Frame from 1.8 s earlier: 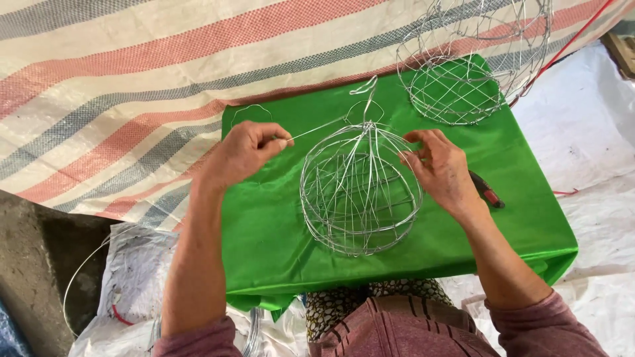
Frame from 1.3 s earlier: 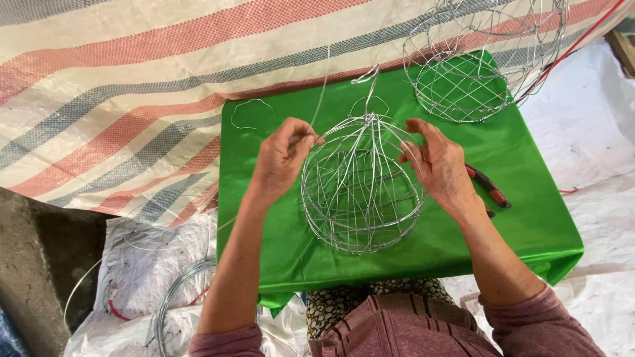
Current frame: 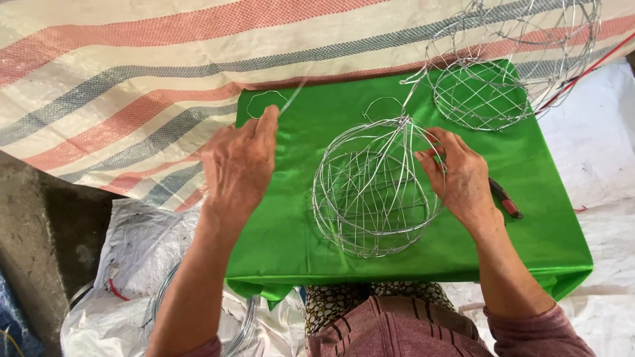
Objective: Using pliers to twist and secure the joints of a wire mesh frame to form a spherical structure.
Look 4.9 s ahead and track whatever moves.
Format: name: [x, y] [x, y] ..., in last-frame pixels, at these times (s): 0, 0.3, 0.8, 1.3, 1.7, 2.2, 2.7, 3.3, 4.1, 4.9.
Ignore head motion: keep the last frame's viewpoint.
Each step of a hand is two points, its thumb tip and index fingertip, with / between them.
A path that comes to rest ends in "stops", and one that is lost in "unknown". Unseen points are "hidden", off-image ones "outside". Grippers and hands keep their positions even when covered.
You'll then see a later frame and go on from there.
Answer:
long thin wire strand: [280, 112] [265, 119] [282, 132] [286, 136] [285, 136] [297, 127] [321, 115] [305, 108] [212, 110] [232, 179]
left hand: [266, 126]/[270, 107] [246, 128]/[242, 128] [274, 133]/[265, 143] [278, 139]/[275, 150] [279, 136]/[274, 148] [291, 127]/[286, 138] [310, 115]/[304, 129] [296, 111]/[296, 112] [131, 196]/[129, 175] [176, 267]/[183, 256]
right hand: [418, 153]/[427, 133] [431, 169]/[437, 138] [457, 139]/[445, 115] [412, 100]/[397, 95] [391, 103]/[380, 94] [387, 106]/[372, 105] [353, 108]/[355, 108] [335, 100]/[342, 100] [321, 96]/[334, 102] [307, 135]/[321, 136]

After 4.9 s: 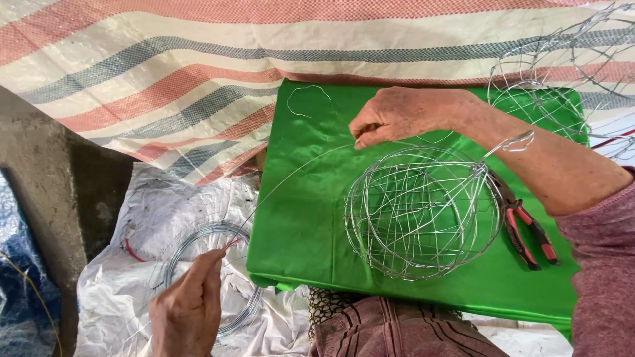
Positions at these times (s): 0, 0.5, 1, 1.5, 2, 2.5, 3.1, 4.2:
round wire cage with hook: [423, 212] [423, 212] [426, 206] [425, 208] [429, 209] [424, 208] [414, 190] [413, 188]
long thin wire strand: [278, 184] [292, 162] [309, 173] [314, 181] [327, 190] [322, 181] [317, 183] [336, 257]
left hand: [216, 265]/[223, 255] [231, 219]/[238, 216] [262, 220]/[270, 222] [290, 203]/[291, 190] [304, 200]/[308, 191] [298, 198]/[303, 190] [300, 197]/[306, 188] [336, 304]/[349, 313]
right hand: [359, 149]/[372, 151] [381, 142]/[402, 144] [397, 142]/[414, 145] [403, 148]/[410, 151] [415, 151]/[411, 153] [460, 141]/[443, 131] [456, 189]/[481, 141] [470, 211]/[503, 154]

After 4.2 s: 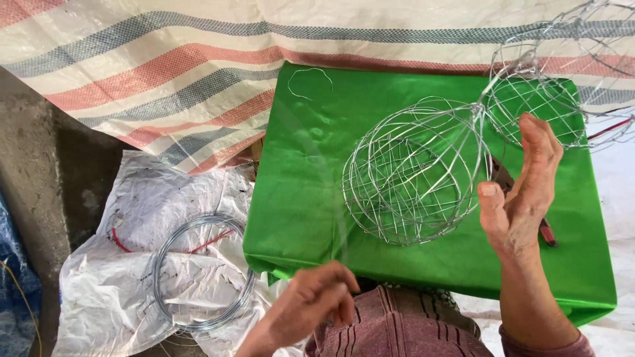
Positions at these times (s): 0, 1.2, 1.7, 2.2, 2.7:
long thin wire strand: [342, 238] [377, 282] [347, 248] [333, 215] [343, 191]
left hand: [341, 286]/[355, 294] [344, 346]/outside [328, 274]/[342, 287] [318, 233]/[327, 239] [338, 205]/[339, 207]
right hand: [488, 183]/[522, 125] [512, 239]/[553, 174] [557, 165]/[578, 125] [436, 93]/[433, 103] [432, 85]/[417, 97]

